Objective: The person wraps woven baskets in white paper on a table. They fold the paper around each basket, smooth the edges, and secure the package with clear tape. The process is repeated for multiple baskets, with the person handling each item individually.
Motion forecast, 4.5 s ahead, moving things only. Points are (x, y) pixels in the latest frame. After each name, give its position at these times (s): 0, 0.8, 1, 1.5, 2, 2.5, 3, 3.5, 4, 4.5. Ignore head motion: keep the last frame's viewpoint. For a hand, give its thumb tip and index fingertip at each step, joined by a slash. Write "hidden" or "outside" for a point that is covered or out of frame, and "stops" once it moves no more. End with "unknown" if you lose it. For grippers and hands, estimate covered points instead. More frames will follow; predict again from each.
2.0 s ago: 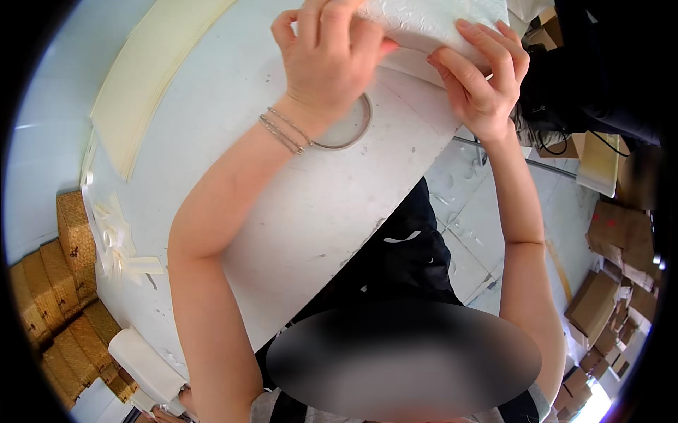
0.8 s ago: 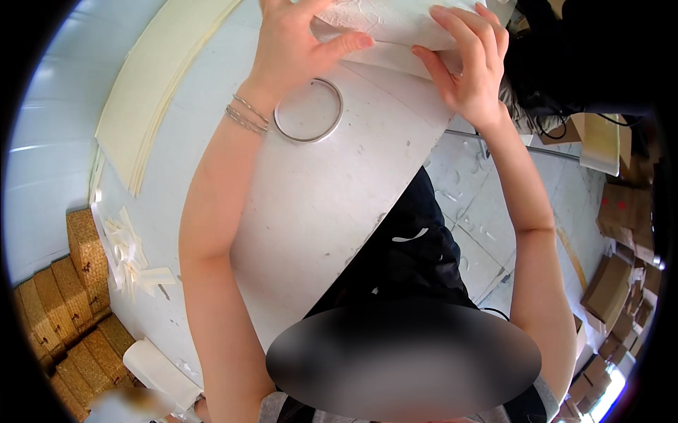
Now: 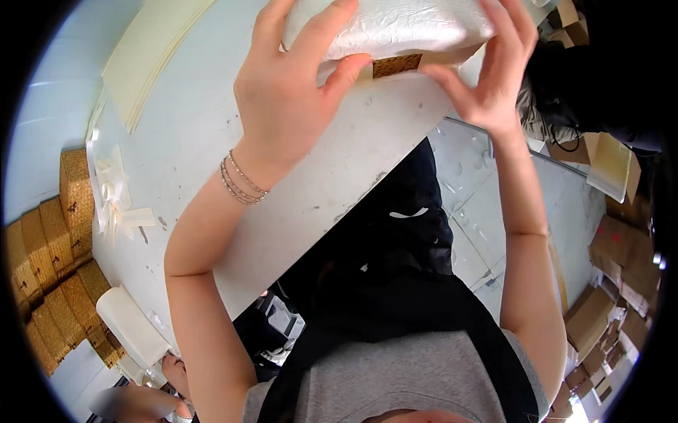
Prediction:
woven basket wrapped in white paper: (390, 32) (389, 46) (391, 47) (399, 70) stops
roll of white tape: hidden (285, 108) (293, 126) (373, 182) (375, 178) (382, 178) (382, 169) (374, 176) (351, 161) (364, 174)
left hand: (355, 57)/(342, 2) (302, 146)/(293, 141) (307, 165)/(302, 161) (326, 183)/(332, 155) (372, 243)/(346, 146) (346, 224)/(349, 167) (338, 197)/(340, 140) (375, 243)/(362, 141) (288, 140)/(346, 136) (314, 157)/(341, 140)
right hand: (424, 56)/(475, 2) (455, 119)/(444, 99) (456, 117)/(441, 97) (416, 229)/(385, 235) (377, 258)/(370, 238) (378, 220)/(372, 218) (379, 259)/(380, 215) (387, 227)/(375, 224) (370, 221)/(356, 207) (373, 235)/(354, 214)

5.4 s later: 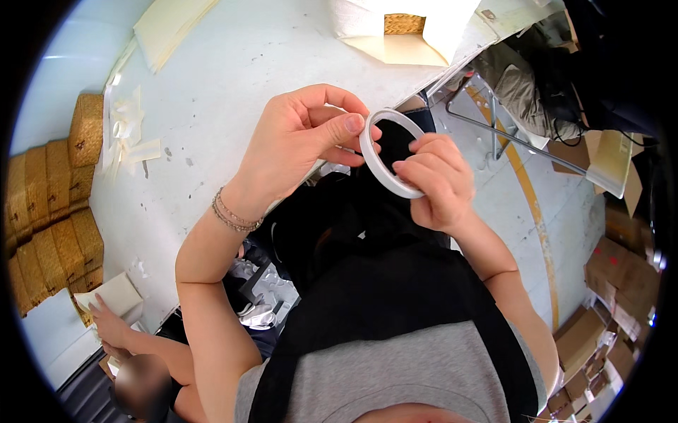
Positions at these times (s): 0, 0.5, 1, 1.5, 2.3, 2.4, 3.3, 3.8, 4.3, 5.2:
roll of white tape: (396, 153) (484, 117) (472, 106) (461, 89) (376, 210) (368, 181) (334, 164) (346, 159) (350, 174) (368, 156)
strip of white tape: hidden (430, 96) (421, 67) (427, 71) (332, 193) (323, 173) (317, 154) (339, 157) (352, 181) (305, 173)
left hand: (360, 116)/(367, 113) (388, 75)/(383, 72) (387, 85)/(389, 51) (384, 95)/(398, 67) (303, 212)/(273, 210) (309, 191)/(275, 187) (289, 135)/(270, 146) (331, 145)/(313, 149) (349, 186)/(335, 200) (270, 200)/(266, 199)
right hand: (397, 178)/(395, 164) (471, 114)/(473, 115) (458, 81)/(460, 72) (450, 90)/(443, 61) (383, 183)/(388, 180) (373, 163)/(380, 159) (350, 168)/(358, 162) (377, 154)/(378, 153) (369, 161)/(380, 155) (338, 134)/(366, 130)

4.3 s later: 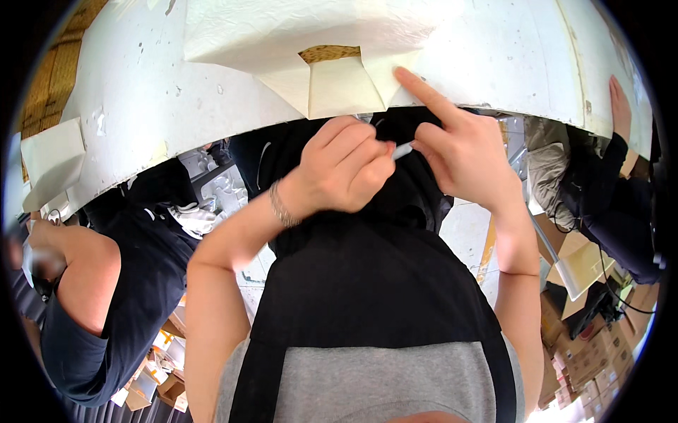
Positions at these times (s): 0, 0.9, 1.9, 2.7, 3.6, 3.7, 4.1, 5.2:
roll of white tape: (415, 148) (451, 143) (455, 213) (453, 160) (518, 95) (538, 62) (490, 50) (490, 50)
strip of white tape: (400, 151) (360, 115) (409, 191) (393, 181) (365, 176) (368, 160) (356, 173) (339, 117)
left hand: (392, 152)/(383, 161) (308, 118)/(306, 116) (404, 192)/(416, 185) (383, 182)/(382, 174) (375, 183)/(380, 167) (370, 181)/(378, 153) (361, 197)/(382, 147) (301, 126)/(293, 130)
right hand: (422, 143)/(437, 146) (414, 103)/(438, 117) (447, 204)/(458, 204) (456, 194)/(460, 187) (517, 151)/(516, 133) (518, 92)/(519, 76) (378, 158)/(385, 154) (384, 112)/(391, 120)

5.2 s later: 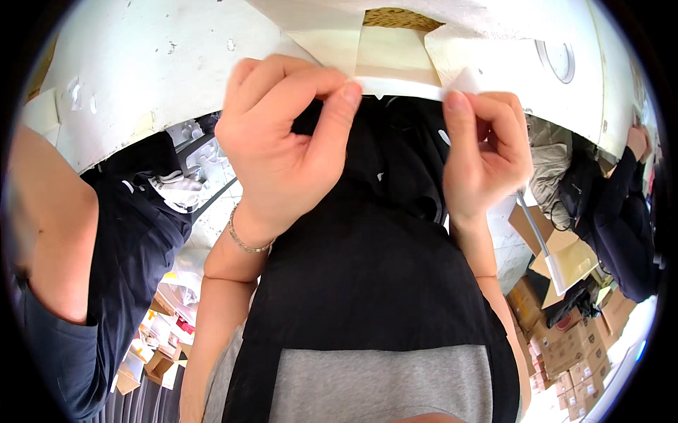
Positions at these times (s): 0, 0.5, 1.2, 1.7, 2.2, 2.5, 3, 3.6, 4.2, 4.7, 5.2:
woven basket wrapped in white paper: (400, 16) (400, 16) (400, 16) (400, 16) (400, 16) (400, 16) (400, 16) (419, 34) (423, 31) (432, 33) (437, 28)
strip of white tape: (399, 88) (395, 91) (395, 90) (389, 87) (422, 96) (414, 94) (383, 85) (411, 111) (417, 110) (422, 114) hidden
left hand: (349, 90)/(341, 95) (349, 93)/(347, 94) (344, 89)/(335, 96) (341, 100)/(337, 76) (406, 100)/(418, 67) (397, 112)/(422, 95) (399, 105)/(435, 89) (356, 82)/(372, 111) (366, 100)/(375, 113) (381, 124)/(389, 116) (386, 123)/(392, 118)
right hand: (451, 93)/(456, 103) (435, 90)/(444, 97) (427, 91)/(459, 84) (436, 107)/(438, 86) (458, 122)/(431, 86) (479, 116)/(437, 83) (467, 98)/(447, 66) (454, 106)/(450, 95) (464, 98)/(458, 92) (468, 107)/(465, 99) (409, 121)/(405, 114)

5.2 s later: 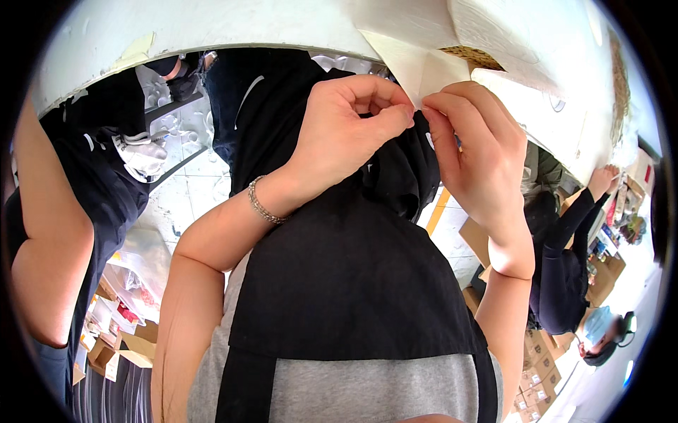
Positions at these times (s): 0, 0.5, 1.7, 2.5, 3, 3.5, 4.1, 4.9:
woven basket wrapped in white paper: (487, 44) (487, 41) (483, 39) (484, 42) outside outside outside outside
left hand: (404, 113)/(410, 109) (410, 113)/(413, 112) (410, 115)/(410, 112) (346, 111)/(336, 68) (392, 64)/(440, 77) (428, 27)/(487, 63) (420, 21)/(483, 33) (429, 34)/(475, 55)
right hand: (431, 115)/(435, 107) (430, 118)/(432, 109) (433, 109)/(434, 102) (474, 215)/(476, 213) (506, 48)/outside (503, 51)/outside (475, 40)/(548, 4) (465, 40)/(533, 19)

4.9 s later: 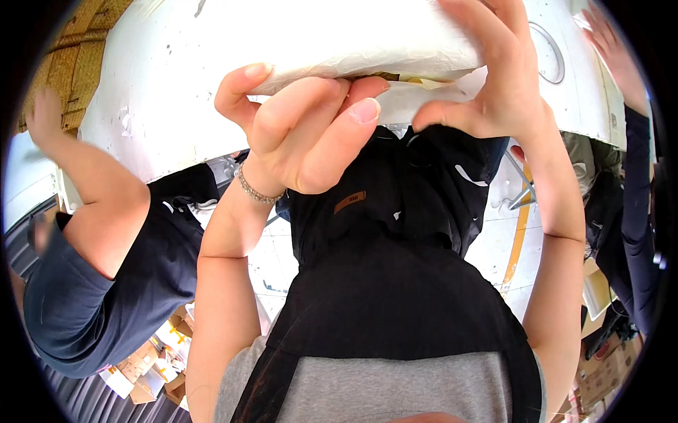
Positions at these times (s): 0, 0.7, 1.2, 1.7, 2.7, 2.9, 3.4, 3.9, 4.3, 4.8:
woven basket wrapped in white paper: (355, 34) (354, 41) (359, 34) (368, 32) (374, 18) (374, 11) (393, 7) outside outside outside
left hand: (373, 86)/(371, 104) (358, 121)/(309, 61) (353, 75)/(298, 19) (386, 64)/(305, 10) (336, 61)/(318, 11) (349, 67)/(313, 15) (387, 71)/(339, 19) (314, 56)/outside (285, 35)/outside outside
right hand: (416, 68)/(439, 8) (414, 55)/(443, 9) (414, 51)/(447, 10) (430, 54)/outside (427, 41)/outside (431, 53)/outside (435, 57)/(465, 4) (430, 44)/outside (449, 29)/outside unknown

